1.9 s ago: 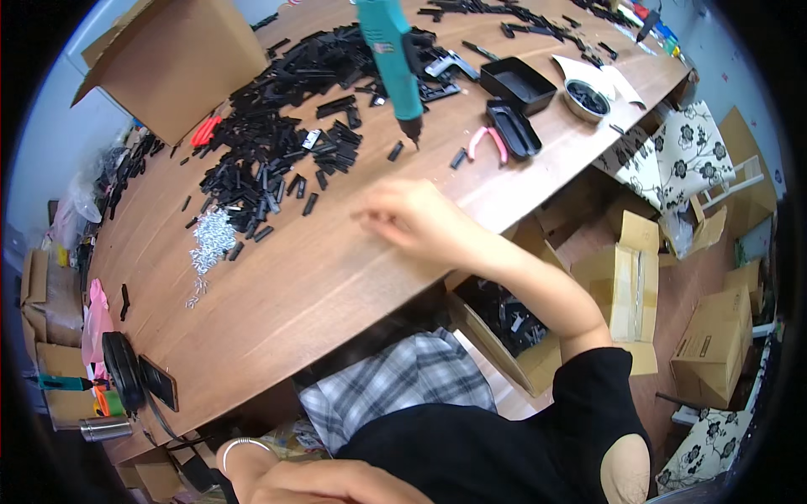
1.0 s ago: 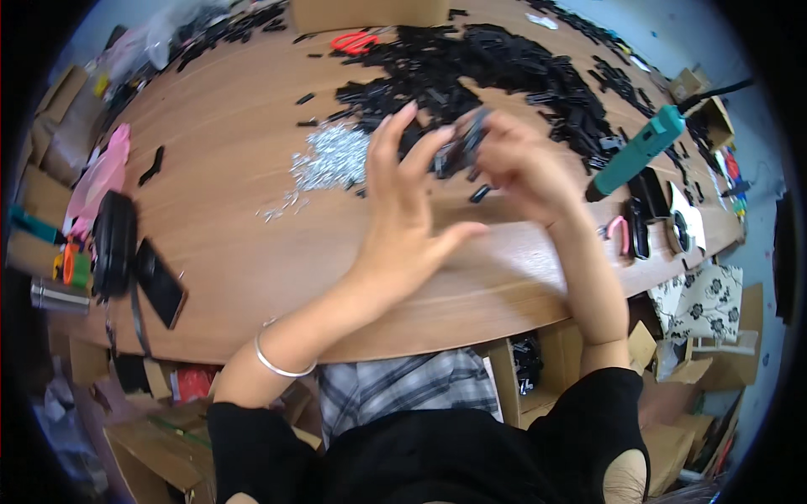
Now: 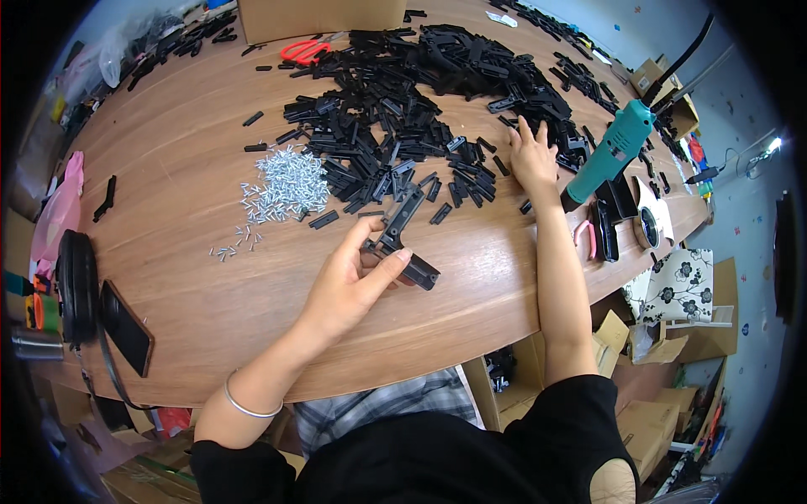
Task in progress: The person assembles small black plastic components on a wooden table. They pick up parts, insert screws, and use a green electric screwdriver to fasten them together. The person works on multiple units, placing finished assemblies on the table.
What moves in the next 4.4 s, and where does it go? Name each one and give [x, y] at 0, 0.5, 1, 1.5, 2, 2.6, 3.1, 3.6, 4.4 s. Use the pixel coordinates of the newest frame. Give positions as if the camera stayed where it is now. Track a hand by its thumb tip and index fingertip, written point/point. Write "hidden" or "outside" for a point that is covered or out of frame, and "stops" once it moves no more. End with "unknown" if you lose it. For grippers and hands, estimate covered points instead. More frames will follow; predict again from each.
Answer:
black L-shaped plastic shell: [393, 239] [392, 242] [336, 233] [328, 238] [334, 247] [334, 249] [334, 245] [324, 265] [304, 273]
small black plastic insert: hidden hidden [503, 115] [474, 116] [402, 191] [402, 185] [382, 214] [349, 276] [320, 267]
left hand: [405, 253]/[401, 226] [392, 244]/[397, 246] [324, 215]/[341, 228] [345, 246]/[342, 215] [345, 252]/[347, 220] [344, 249]/[350, 226] [348, 250]/[351, 222] [381, 281]/[347, 247] [352, 272]/[301, 232]
right hand: [511, 132]/[522, 117] [479, 154]/[480, 133] [513, 119]/[505, 110] [479, 120]/[481, 111] [406, 185]/[402, 176] [399, 194]/[401, 178] [397, 215]/[396, 207] [366, 262]/[365, 254] [352, 263]/[333, 241]

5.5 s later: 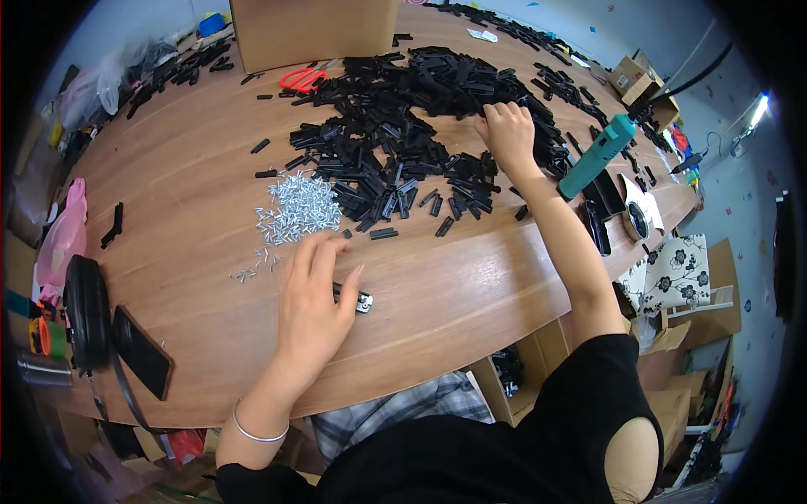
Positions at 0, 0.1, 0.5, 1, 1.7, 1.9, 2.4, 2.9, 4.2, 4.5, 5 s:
black L-shaped plastic shell: hidden [450, 124] [330, 258] [352, 266] [345, 269] [345, 275] [335, 280] [328, 263] hidden hidden hidden
black L-shaped plastic shell: hidden hidden hidden hidden hidden hidden hidden hidden [361, 256] [338, 262] [346, 275]
small black plastic insert: hidden hidden hidden [479, 139] [361, 270] [359, 281] [347, 275] hidden hidden hidden hidden
small black plastic insert: hidden hidden hidden hidden hidden hidden hidden hidden [489, 144] [394, 178] [366, 279]
left hand: [354, 276]/[348, 248] [370, 281]/[371, 230] [351, 252]/[339, 230] [363, 266]/[361, 252] [398, 296]/[348, 252] [390, 289]/[350, 260] [377, 277]/[332, 235] [342, 252]/[331, 246] [359, 260]/[360, 244] [363, 261]/[353, 236] [393, 297]/[358, 253]
right hand: [479, 117]/[488, 116] [444, 141]/[452, 134] [483, 145]/[488, 139] [480, 128]/[479, 121] [376, 259]/[374, 253] [374, 266]/[371, 257] [372, 267]/[349, 248] [380, 183]/[370, 165] [485, 147]/[489, 135] [412, 187]/[406, 170] [383, 272]/[377, 263]

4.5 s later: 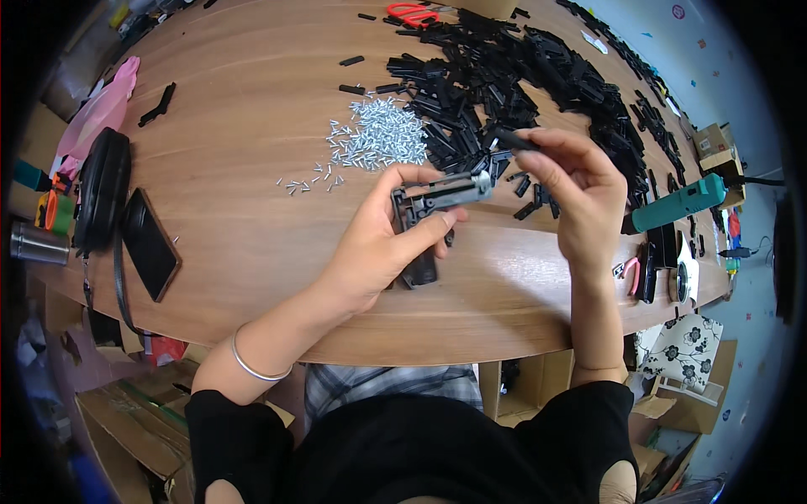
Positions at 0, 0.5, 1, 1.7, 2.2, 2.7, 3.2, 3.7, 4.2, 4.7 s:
black L-shaped plastic shell: [420, 207] [430, 223] [422, 243] [428, 239] [419, 228] [425, 232] [439, 226] [431, 200] stops
black L-shaped plastic shell: hidden hidden hidden hidden hidden hidden hidden [605, 149] [466, 244] [433, 307]
small black plastic insert: [513, 140] [449, 236] [441, 245] hidden hidden hidden hidden hidden hidden hidden
left hand: [450, 216]/[443, 184] [476, 268]/[452, 204] [464, 259]/[444, 221] [457, 240]/[443, 191] [452, 216]/[446, 175] [460, 227]/[458, 179] [449, 222]/[445, 204] [428, 206]/[424, 181] [491, 262]/[484, 219] [448, 317]/[456, 279]
right hand: [530, 157]/[528, 137] [470, 235]/[468, 223] [465, 245]/[467, 227] [463, 235]/[463, 212] [469, 233]/[468, 209] [465, 240]/[468, 215] [606, 158]/[593, 144] [622, 164]/[620, 145] [586, 172]/[577, 148] [572, 176]/[573, 166]

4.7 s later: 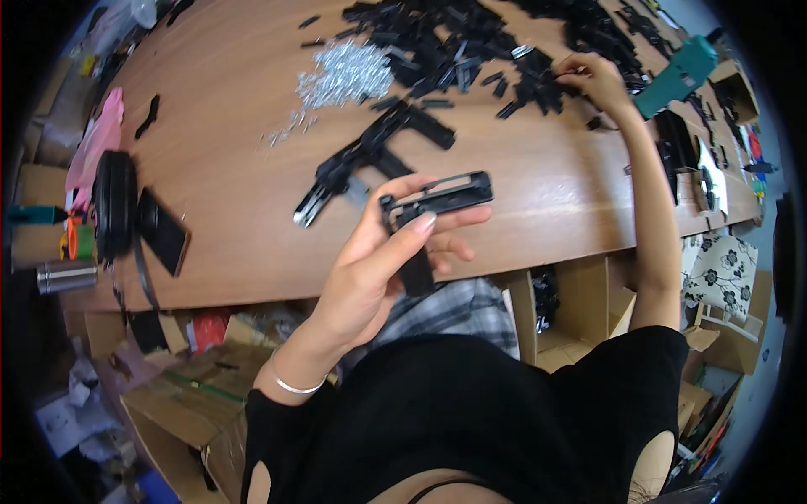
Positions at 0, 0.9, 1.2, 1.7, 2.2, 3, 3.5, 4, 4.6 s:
black L-shaped plastic shell: [416, 213] [423, 297] [427, 311] [452, 280] [460, 203] [395, 173] stops
black L-shaped plastic shell: hidden hidden hidden hidden hidden [544, 198] [482, 209] [453, 229] [446, 250]
small black plastic insert: [557, 76] [446, 308] [441, 313] [466, 278] hidden hidden hidden hidden hidden
small black plastic insert: hidden hidden hidden hidden hidden hidden [582, 75] [559, 80] [516, 234]
left hand: [421, 212]/[432, 177] [482, 345]/[438, 273] [476, 324]/[438, 288] [496, 285]/[465, 251] [469, 208]/[454, 183] [509, 193]/[539, 144] [495, 215]/[493, 181] [463, 236]/[463, 205] [483, 278]/[458, 226]
right hand: [563, 80]/[562, 70] [463, 303]/[466, 289] [459, 309]/[464, 297] [486, 276]/[478, 252] [545, 157]/[539, 137] [572, 150]/[549, 114] [588, 85]/[588, 68] [571, 92]/[569, 80] [525, 246]/[530, 212]

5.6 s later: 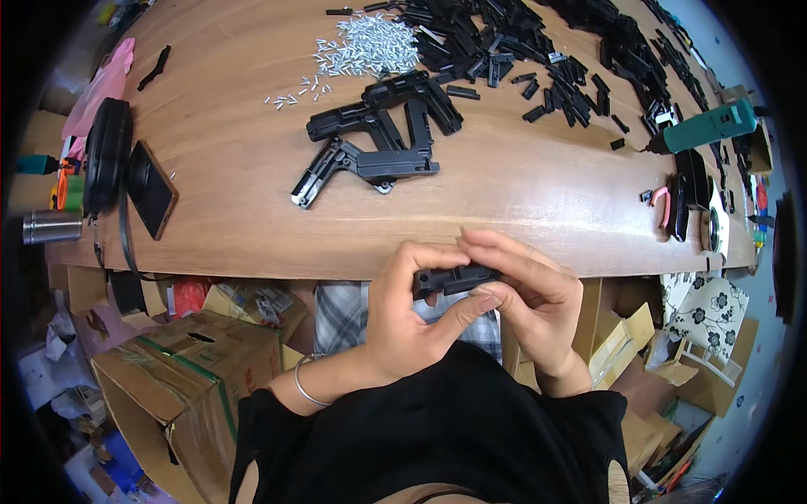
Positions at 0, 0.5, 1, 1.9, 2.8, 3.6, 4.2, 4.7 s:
black L-shaped plastic shell: [411, 88] [411, 88] [411, 88] [411, 88] [411, 88] [411, 88] [465, 74] [357, 175]
black L-shaped plastic shell: [445, 280] [396, 225] [315, 224] [400, 252] [430, 285] [404, 272] [392, 220] [383, 220]
thin black plastic lever: hidden hidden outside [408, 304] hidden hidden hidden hidden
left hand: [492, 302]/[457, 266] [383, 226]/[398, 212] [299, 235]/[317, 199] [354, 256]/[399, 209] [417, 318]/[419, 244] [400, 294]/[388, 260] [385, 253]/[383, 219] [339, 206]/[386, 165]
right hand: [483, 284]/[483, 243] [443, 113]/[431, 104] [408, 11]/outside [415, 305]/[424, 290] [475, 322]/[493, 249] [462, 238]/[455, 216] [504, 103]/[513, 82] [447, 183]/[422, 140]

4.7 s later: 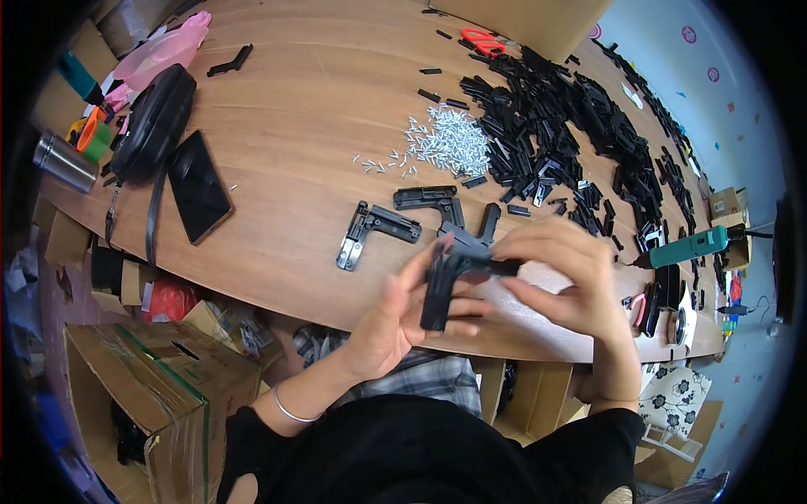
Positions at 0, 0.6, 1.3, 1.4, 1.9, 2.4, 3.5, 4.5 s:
black L-shaped plastic shell: [454, 265] [379, 282] [439, 297] [451, 304] [482, 326] [489, 346] [512, 402] [403, 311]
black L-shaped plastic shell: [479, 237] [479, 237] [479, 237] [479, 237] [479, 237] [479, 237] [479, 237] [395, 289]
thin black plastic lever: hidden hidden [504, 314] [511, 326] [472, 356] [475, 372] hidden hidden
left hand: [433, 285]/[456, 255] [378, 283]/[381, 253] [418, 295]/[444, 267] [430, 302]/[456, 275] [475, 359]/[470, 284] [469, 378]/[460, 299] [482, 411]/[516, 376] [418, 328]/[412, 264]
right hand: [508, 283]/[505, 250] [485, 124]/[479, 109] [515, 325]/[523, 312] [511, 343]/[520, 329] [480, 358]/[491, 348] [480, 373]/[489, 367] [494, 381]/[468, 374] [449, 335]/[481, 251]

